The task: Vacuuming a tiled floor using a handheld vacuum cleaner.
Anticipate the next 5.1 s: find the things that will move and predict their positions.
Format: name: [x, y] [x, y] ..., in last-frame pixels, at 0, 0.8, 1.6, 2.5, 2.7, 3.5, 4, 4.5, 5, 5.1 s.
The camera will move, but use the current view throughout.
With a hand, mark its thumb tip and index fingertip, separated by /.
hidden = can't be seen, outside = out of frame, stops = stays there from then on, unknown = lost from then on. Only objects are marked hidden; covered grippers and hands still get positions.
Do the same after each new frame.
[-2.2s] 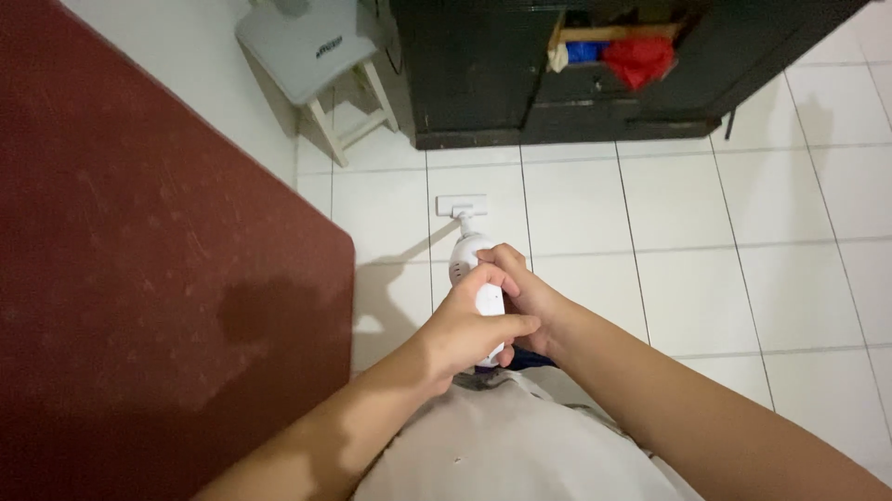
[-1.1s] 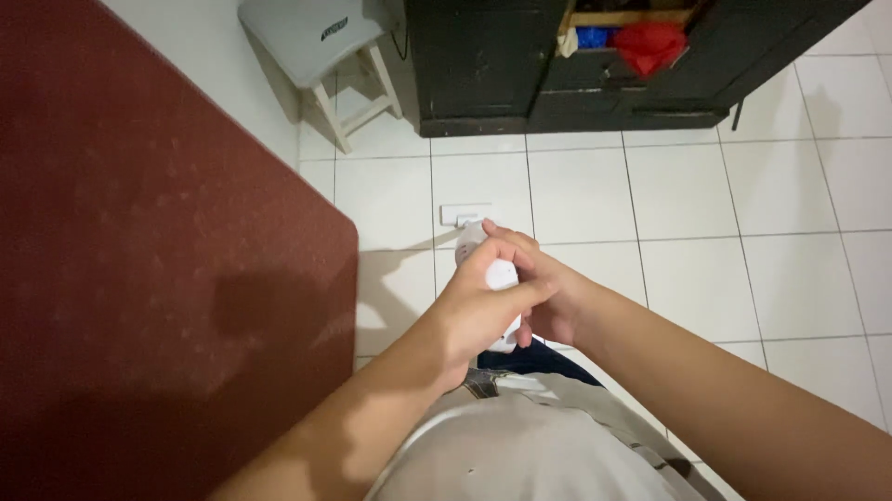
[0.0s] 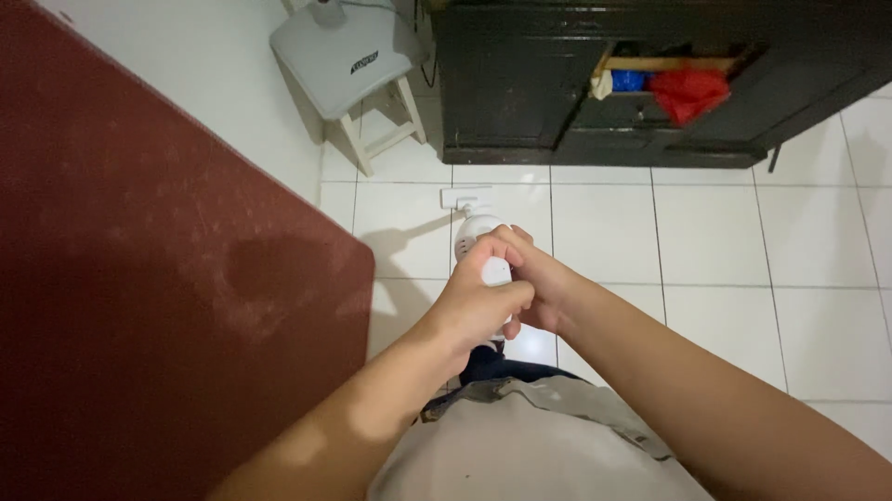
white stick vacuum cleaner: [478, 234] [474, 256] [466, 272] [445, 245] [434, 267] [411, 266] [421, 246] [392, 288] [402, 292] [406, 283]
left hand: [525, 296]/[520, 266] [509, 330]/[508, 298] [527, 339]/[518, 301] [485, 312]/[484, 282] [475, 339]/[476, 305] [448, 342]/[450, 307] [451, 317]/[454, 287] [420, 365]/[427, 329] [432, 371]/[437, 332] [438, 364]/[443, 325]
right hand: [491, 232]/[485, 236] [473, 261]/[487, 248] [490, 269]/[473, 292] [463, 245]/[455, 248] [454, 272]/[442, 282] [425, 270]/[411, 287] [426, 250]/[458, 237] [396, 287]/[391, 293] [409, 292]/[407, 290] [412, 283]/[410, 282]

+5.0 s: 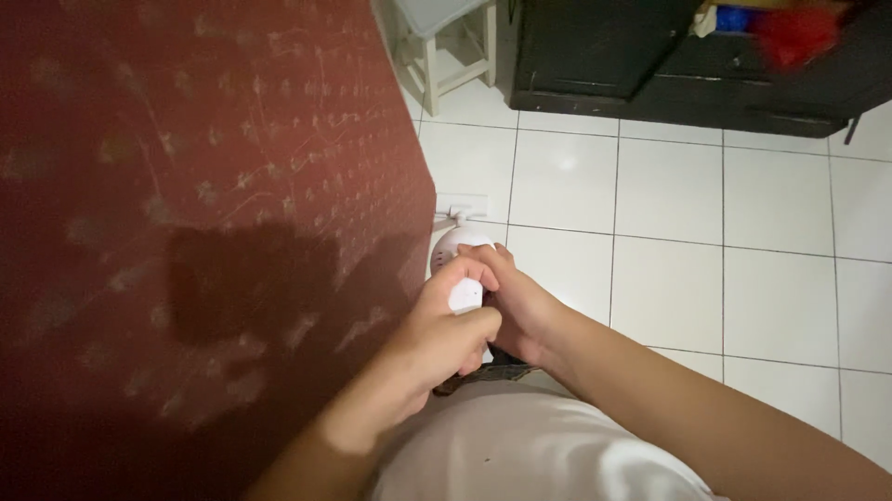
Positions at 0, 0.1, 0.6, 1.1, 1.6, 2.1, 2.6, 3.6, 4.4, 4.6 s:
white stick vacuum cleaner: [461, 246] [465, 240] [476, 207] [485, 220] [500, 264] [522, 279] [533, 291] [521, 260] [534, 295] [548, 319]
left hand: [489, 325]/[494, 289] [493, 320]/[500, 284] [501, 280]/[505, 249] [509, 298]/[513, 268] [535, 343]/[537, 309] [554, 364]/[554, 330] [563, 378]/[564, 341] [542, 332]/[547, 302] [572, 374]/[563, 338] [594, 407]/[586, 367]
right hand: [468, 247]/[461, 249] [471, 240]/[463, 243] [481, 209]/[490, 211] [488, 226]/[504, 224] [506, 263]/[505, 264] [524, 281]/[541, 277] [540, 296]/[540, 288] [528, 258]/[531, 260] [537, 290]/[554, 291] [559, 319]/[548, 310]

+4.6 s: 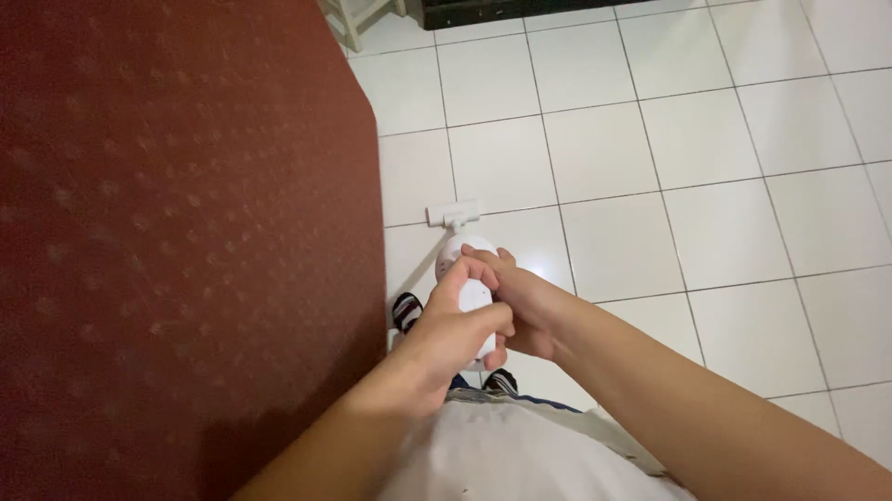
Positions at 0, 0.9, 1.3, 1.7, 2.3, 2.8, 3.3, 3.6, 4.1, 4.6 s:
white stick vacuum cleaner: [464, 255] [475, 214] [476, 198] [469, 231] [479, 265] [480, 212] [485, 200] [494, 234] [523, 266] [509, 236]
left hand: [505, 325]/[499, 290] [515, 282]/[505, 252] [511, 264]/[502, 236] [513, 299]/[501, 265] [526, 345]/[515, 309] [517, 281]/[507, 253] [518, 265]/[509, 239] [535, 307]/[521, 277] [581, 349]/[565, 307] [545, 311]/[537, 277]
right hand: [477, 252]/[479, 247] [478, 217]/[508, 210] [476, 202]/[506, 196] [471, 232]/[502, 224] [493, 267]/[513, 259] [480, 220]/[512, 206] [485, 205]/[516, 198] [494, 239]/[525, 230] [523, 263]/[558, 260] [507, 239]/[534, 230]

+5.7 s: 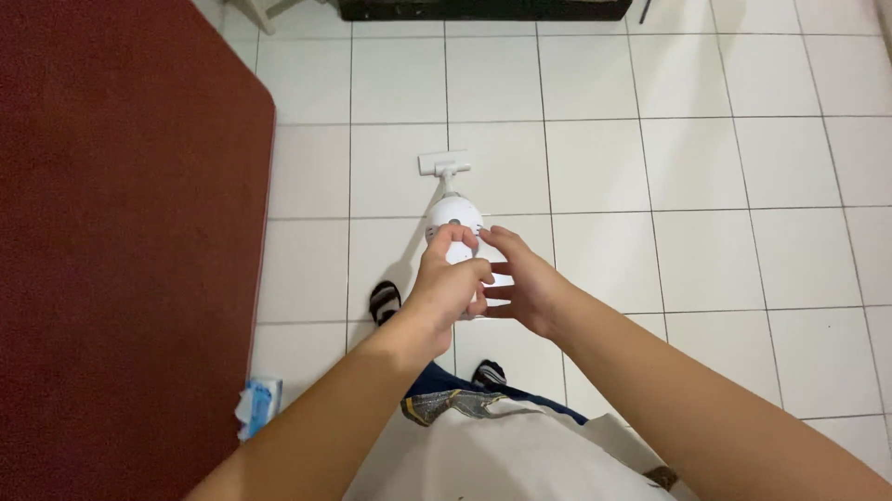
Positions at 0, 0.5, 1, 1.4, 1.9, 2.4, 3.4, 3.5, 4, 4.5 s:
white stick vacuum cleaner: [453, 220] [467, 258] [471, 218] [480, 197] [496, 249] [514, 265] [514, 205] [515, 218] [526, 287] [509, 268]
left hand: [485, 277]/[474, 246] [501, 335]/[493, 297] [494, 284]/[491, 256] [503, 258]/[503, 229] [531, 321]/[523, 291] [549, 336]/[539, 309] [537, 274]/[536, 246] [541, 287]/[534, 259] [573, 366]/[557, 331] [546, 336]/[539, 312]
right hand: [484, 233]/[488, 230] [476, 268]/[466, 269] [471, 226]/[476, 223] [482, 201]/[491, 198] [499, 257]/[500, 255] [518, 277]/[544, 263] [514, 213]/[550, 204] [513, 227]/[546, 215] [537, 292]/[541, 279] [521, 273]/[539, 259]

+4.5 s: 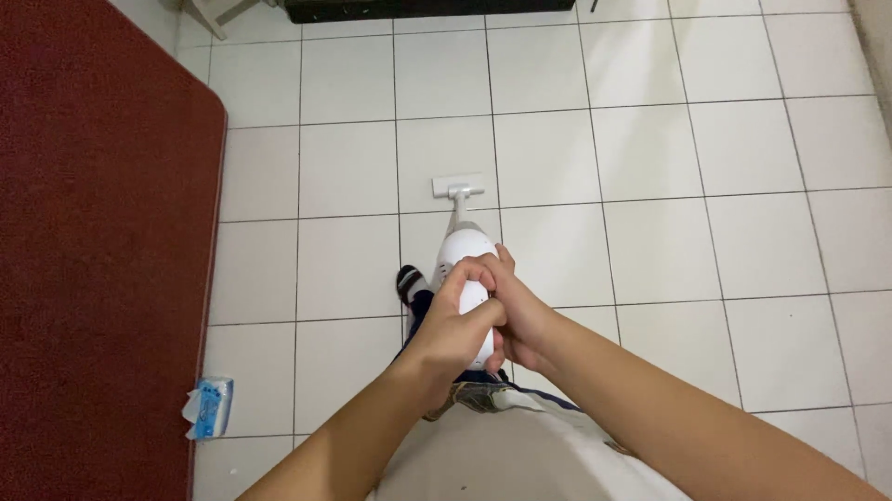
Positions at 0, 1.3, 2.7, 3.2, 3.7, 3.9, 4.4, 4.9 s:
white stick vacuum cleaner: [467, 252] [484, 239] [508, 172] [513, 198] [517, 255] [523, 270] [519, 243] [529, 203]
left hand: [502, 313]/[495, 292] [521, 296]/[516, 278] [525, 221]/[532, 209] [534, 248]/[539, 239] [559, 309]/[559, 293] [563, 328]/[559, 311] [545, 301]/[551, 285] [539, 217]/[520, 215]
right hand: [478, 256]/[502, 245] [490, 237]/[477, 261] [512, 176]/[540, 179] [514, 206]/[530, 202] [533, 253]/[512, 271] [551, 268]/[509, 302] [523, 248]/[539, 242] [545, 213]/[527, 240]

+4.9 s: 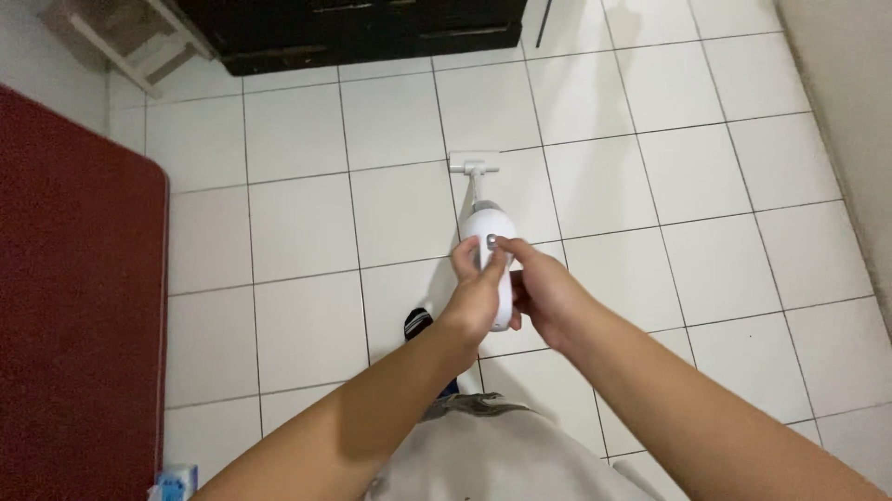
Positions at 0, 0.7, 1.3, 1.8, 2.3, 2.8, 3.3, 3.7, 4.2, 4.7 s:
white stick vacuum cleaner: [488, 231] [500, 268] [489, 294] [472, 240] [474, 231] [491, 283] [510, 304] [509, 262] [494, 225] [506, 267]
left hand: [497, 245]/[481, 242] [476, 275]/[503, 278] [472, 325]/[511, 286] [454, 290]/[487, 237] [456, 286]/[488, 236] [500, 340]/[511, 286] [513, 350]/[531, 295] [508, 314]/[526, 262] [483, 281]/[507, 230] [500, 326]/[512, 276]
right hand: [503, 240]/[489, 267] [502, 294]/[526, 272] [478, 338]/[501, 285] [467, 274]/[493, 232] [465, 264]/[495, 222] [488, 315]/[519, 277] [503, 331]/[529, 293] [514, 302]/[532, 257] [490, 253]/[510, 219] [506, 314]/[525, 263]

